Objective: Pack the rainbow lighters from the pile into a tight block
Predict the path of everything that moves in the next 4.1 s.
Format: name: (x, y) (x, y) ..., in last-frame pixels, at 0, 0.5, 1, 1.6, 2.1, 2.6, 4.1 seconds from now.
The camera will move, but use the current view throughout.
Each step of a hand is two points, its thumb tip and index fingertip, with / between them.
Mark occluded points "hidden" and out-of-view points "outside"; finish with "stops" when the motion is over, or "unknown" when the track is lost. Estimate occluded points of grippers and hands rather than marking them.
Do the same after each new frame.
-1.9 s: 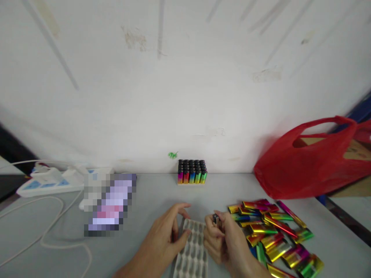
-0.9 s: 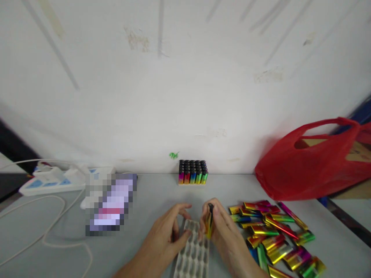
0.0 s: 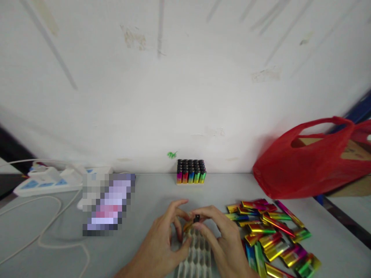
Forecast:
red rainbow lighter: (235, 208) (235, 208) (223, 209) (211, 210) (210, 211) (217, 219) (216, 222)
left hand: (187, 237)/(190, 204) (191, 234)/(192, 208) (187, 232)/(186, 201) (188, 232)/(185, 201) (186, 231)/(184, 200) (187, 231)/(186, 201) (192, 230)/(189, 224)
right hand: (194, 225)/(189, 217) (190, 233)/(186, 209) (221, 208)/(227, 196) (209, 216)/(203, 218) (217, 215)/(205, 208) (214, 203)/(217, 232) (212, 212)/(220, 235)

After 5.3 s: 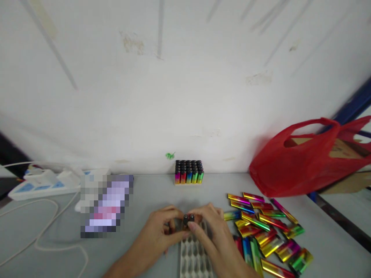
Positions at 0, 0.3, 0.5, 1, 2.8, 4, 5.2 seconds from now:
magenta rainbow lighter: (238, 199) (238, 199) (238, 199) (210, 206) (214, 218) (211, 220) (205, 220)
right hand: (191, 225)/(186, 220) (207, 212)/(204, 199) (217, 209)/(225, 194) (207, 211)/(201, 214) (214, 200)/(212, 230) (211, 204)/(213, 234) (209, 207)/(202, 219)

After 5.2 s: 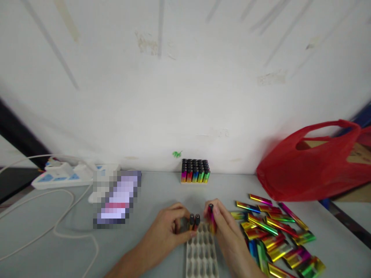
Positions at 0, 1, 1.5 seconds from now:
magenta rainbow lighter: (212, 219) (202, 218) (202, 224)
right hand: (215, 206)/(208, 218) (203, 211)/(196, 213) (214, 217)/(205, 214)

